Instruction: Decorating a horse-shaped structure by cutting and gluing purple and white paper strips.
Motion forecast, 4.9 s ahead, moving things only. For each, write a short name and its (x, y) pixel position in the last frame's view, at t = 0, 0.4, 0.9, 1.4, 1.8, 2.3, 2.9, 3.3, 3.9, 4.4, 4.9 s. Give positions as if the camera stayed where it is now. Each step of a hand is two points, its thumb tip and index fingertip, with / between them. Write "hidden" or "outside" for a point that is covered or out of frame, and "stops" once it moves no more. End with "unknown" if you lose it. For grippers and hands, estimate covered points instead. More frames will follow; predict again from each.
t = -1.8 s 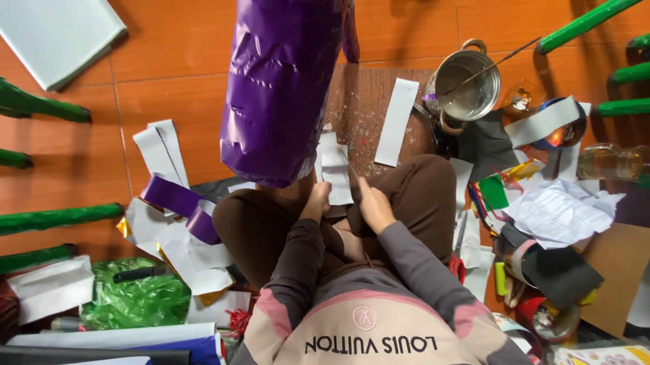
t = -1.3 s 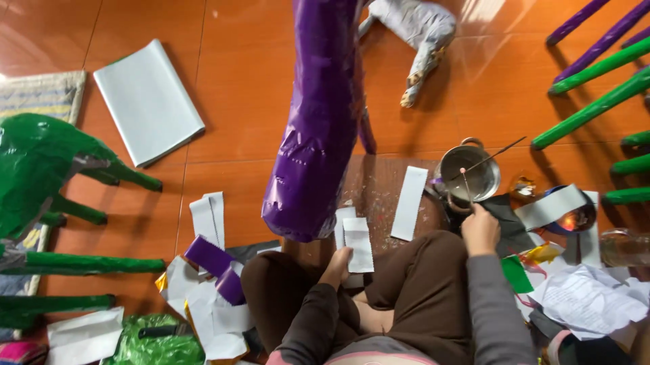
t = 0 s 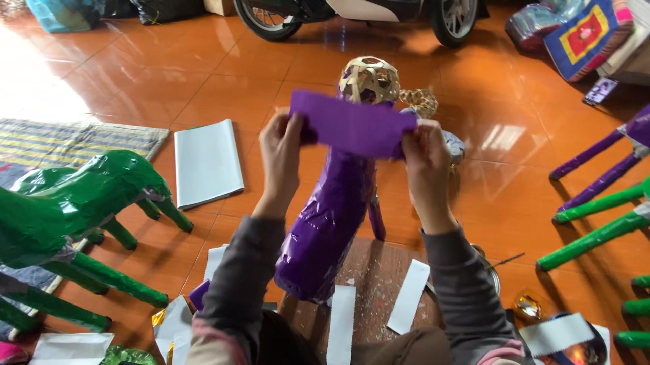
purple paper horse with woven bamboo head: (333, 208) (333, 208) (333, 208) (333, 208) (333, 208) (333, 208) (333, 208) (333, 208) (340, 188) (383, 181) (421, 167)
wide purple paper strip with white back: (352, 125) (363, 92) (367, 91) (368, 93) (369, 94) (368, 93) (371, 98) (371, 97) (352, 98) (436, 83) (468, 108)
left hand: (297, 114)/(305, 123) (312, 70)/(313, 96) (331, 65)/(332, 91) (331, 64)/(332, 89) (335, 66)/(335, 89) (336, 69)/(339, 92) (336, 76)/(350, 85) (313, 80)/(327, 77) (323, 327)/(332, 321) (320, 281)/(321, 276) (373, 279)/(356, 241)
right hand: (408, 132)/(411, 132) (403, 104)/(422, 81) (407, 97)/(412, 91) (385, 109)/(404, 92) (385, 105)/(388, 114) (381, 110)/(390, 121) (386, 108)/(404, 104) (389, 119)/(404, 110) (372, 208)/(374, 179) (394, 214)/(390, 193) (360, 232)/(370, 229)

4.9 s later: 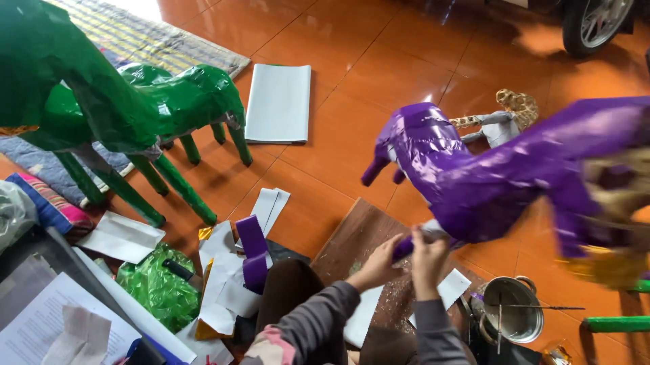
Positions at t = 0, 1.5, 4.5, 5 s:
purple paper horse with woven bamboo head: (503, 182) (467, 180) stops
wide purple paper strip with white back: (594, 137) (523, 77) stops
purple paper strip with white back: (364, 314) (363, 299) hidden (410, 292)
left hand: (408, 275)/(403, 233) (350, 314)/(354, 312) unknown
right hand: (415, 228)/(426, 228) (475, 335)/(492, 323) unknown

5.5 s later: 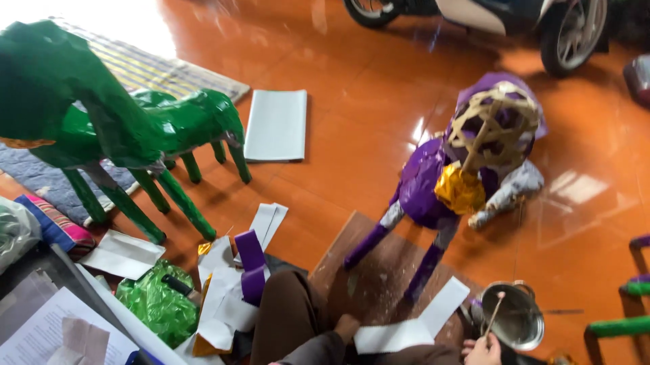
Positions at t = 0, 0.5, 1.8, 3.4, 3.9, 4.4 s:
purple paper strip with white back: (391, 337) (379, 309) (375, 298) (378, 303) (384, 296) (394, 290)
thin wooden glue stick: (493, 316) hidden (383, 361) (404, 298) hidden hidden
left hand: (360, 327)/(358, 331) (348, 314)/(349, 314) (362, 321)/(359, 323) (369, 329)/(368, 322) (380, 309)/(386, 308) (382, 288)/(389, 287)
right hand: (483, 337)/(488, 329) outside outside (407, 326)/(407, 302) unknown

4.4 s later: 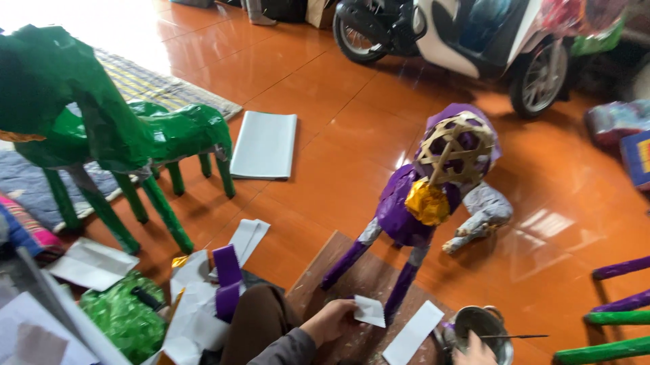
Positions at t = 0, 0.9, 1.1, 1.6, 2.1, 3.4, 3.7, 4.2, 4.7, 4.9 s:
purple paper strip with white back: (370, 310) (384, 278) (392, 323) (472, 198) (501, 90) (466, 125) (466, 124) (466, 125) (474, 122) (477, 123)
left hand: (359, 308)/(365, 307) (370, 248)/(369, 247) (398, 251)/(396, 253) (417, 153)/(417, 146) (442, 48)/(432, 63) (424, 136)/(425, 139) (419, 139)/(416, 147) (425, 147)/(422, 155) (418, 147)/(422, 133) (414, 152)/(434, 154)
right hand: (444, 338)/(459, 317) (495, 302)/(494, 267) (415, 300)/(438, 249) (531, 249)/(532, 243) (593, 111)/(612, 82) (490, 165)/(482, 157) (495, 166)/(488, 158) (493, 163)/(482, 154) (516, 182)/(504, 164) (504, 201)/(507, 171)

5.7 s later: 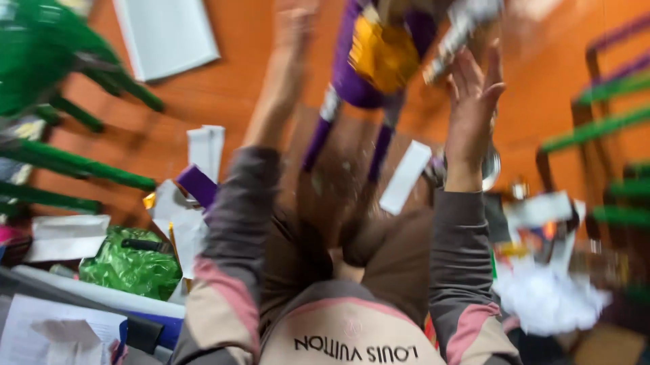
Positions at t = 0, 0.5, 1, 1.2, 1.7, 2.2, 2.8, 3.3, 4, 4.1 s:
purple paper strip with white back: (405, 177) (410, 175) (361, 202) (345, 201) (339, 192) (341, 189) (342, 193) (344, 187) (347, 195) (347, 194)
thin wooden glue stick: hidden (475, 184) (475, 184) (475, 184) (456, 172) (409, 184) (354, 198) (360, 237) (353, 171) (362, 174)
left hand: (299, 39)/(303, 11) (330, 215)/(334, 213) (345, 211)/(346, 216) (338, 219)/(333, 213) (335, 212)/(331, 205) (339, 207)/(336, 202) (343, 215)/(338, 212) (339, 205)/(338, 207) (343, 210)/(339, 212) (343, 209)/(339, 212)
right hand: (493, 93)/(492, 55) (383, 202)/(382, 206) (351, 223)/(350, 224) (405, 200)/(406, 202) (457, 202)/(457, 191) (414, 230)/(410, 220) (358, 214)/(352, 199) (371, 263)/(368, 253) (363, 197)/(358, 186) (371, 200)/(366, 187)

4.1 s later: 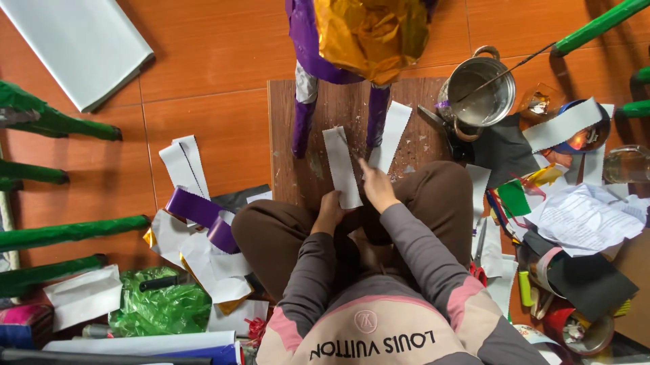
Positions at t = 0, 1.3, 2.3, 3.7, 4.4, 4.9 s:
purple paper strip with white back: (341, 167) (344, 181) (355, 149) outside outside outside
thin wooden glue stick: (350, 147) (475, 134) hidden hidden hidden hidden
left hand: (342, 185)/(338, 188) (339, 189)/(348, 184) (265, 168)/(265, 162) outside outside outside
right hand: (368, 173)/(359, 160) (485, 154)/(482, 146) (543, 98)/(513, 106) outside outside outside

